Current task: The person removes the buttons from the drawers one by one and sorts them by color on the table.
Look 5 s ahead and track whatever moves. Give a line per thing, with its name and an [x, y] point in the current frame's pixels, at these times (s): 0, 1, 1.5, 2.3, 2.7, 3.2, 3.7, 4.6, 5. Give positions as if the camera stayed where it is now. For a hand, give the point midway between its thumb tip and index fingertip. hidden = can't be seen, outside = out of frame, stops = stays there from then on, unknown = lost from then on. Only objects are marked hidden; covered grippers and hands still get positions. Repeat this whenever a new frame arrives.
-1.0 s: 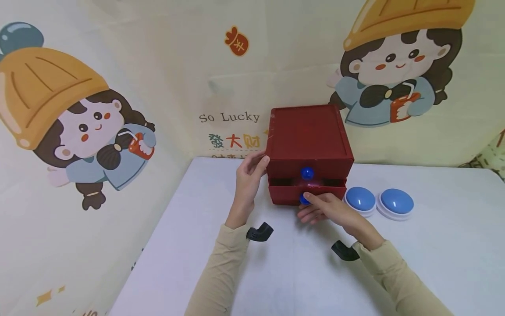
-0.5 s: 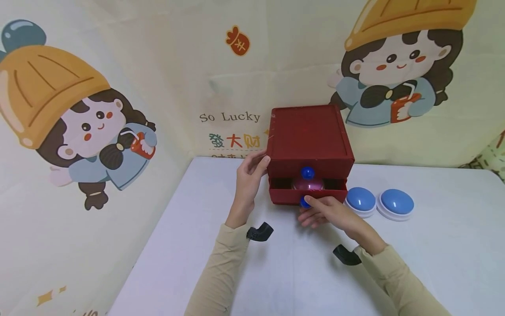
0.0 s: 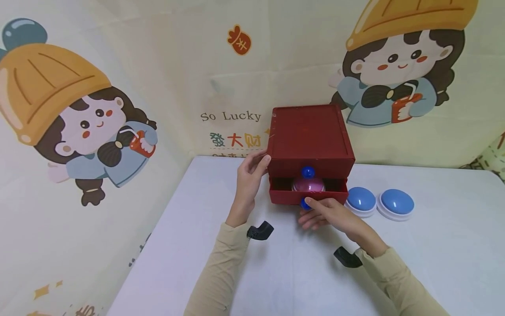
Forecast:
red drawer with blue knob: [309, 194] [310, 198] [310, 200] [311, 203] [311, 206] [311, 207] stops
right hand: [304, 210] [307, 218] [307, 221] [308, 228] [308, 232] [307, 235] [306, 237] stops

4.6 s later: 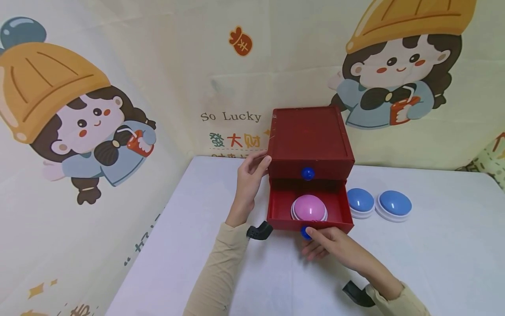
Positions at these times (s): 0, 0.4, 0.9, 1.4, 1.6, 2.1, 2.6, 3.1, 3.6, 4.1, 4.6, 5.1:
right hand: [305, 240] [305, 240] [305, 243] [305, 245] [304, 244] [309, 244] [314, 244] [320, 238] [328, 223] [329, 214] [325, 211] [319, 211]

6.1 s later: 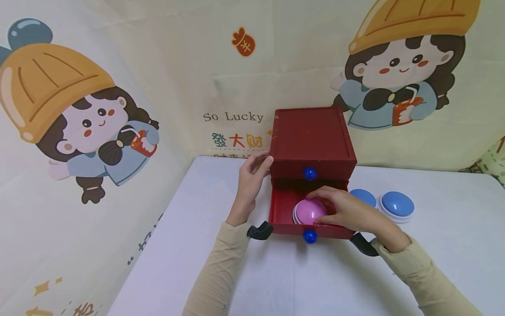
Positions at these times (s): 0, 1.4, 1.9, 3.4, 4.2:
pink button with white base: [310, 212] [310, 212] [310, 208] [328, 204] [346, 205]
right hand: [312, 213] [311, 215] [312, 211] [331, 207] [351, 208]

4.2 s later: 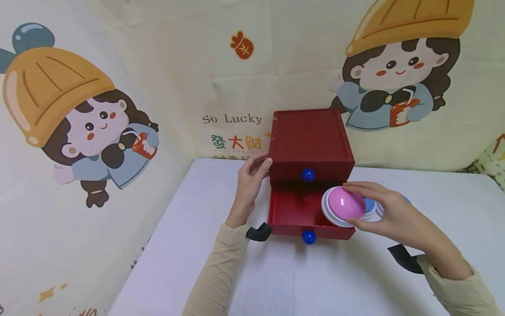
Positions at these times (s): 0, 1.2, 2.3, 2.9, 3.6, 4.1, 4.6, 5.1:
pink button with white base: [343, 205] [373, 210] [377, 223] [372, 227] [368, 231] [366, 234] stops
right hand: [348, 209] [379, 213] [383, 223] [376, 228] [371, 231] [368, 235] stops

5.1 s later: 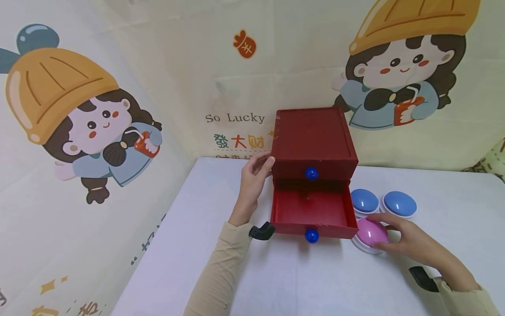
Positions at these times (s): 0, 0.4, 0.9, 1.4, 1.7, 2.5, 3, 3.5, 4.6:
right hand: [371, 234] [373, 227] [374, 223] [369, 223] [367, 225] [361, 233] [350, 240] [338, 243] [319, 240]

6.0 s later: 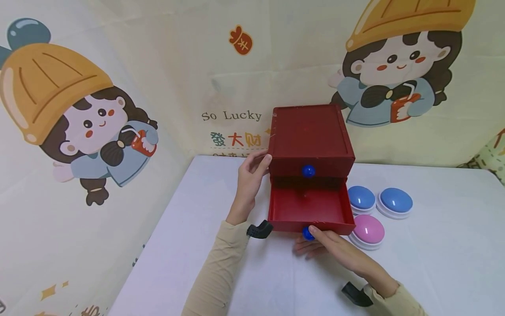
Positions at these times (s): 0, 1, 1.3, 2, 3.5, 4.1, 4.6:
red drawer with blue knob: [311, 210] [310, 207] [310, 206] [309, 204] [308, 194] [308, 190] [308, 188]
right hand: [304, 239] [302, 234] [302, 232] [301, 229] [301, 209] [301, 202] [300, 198]

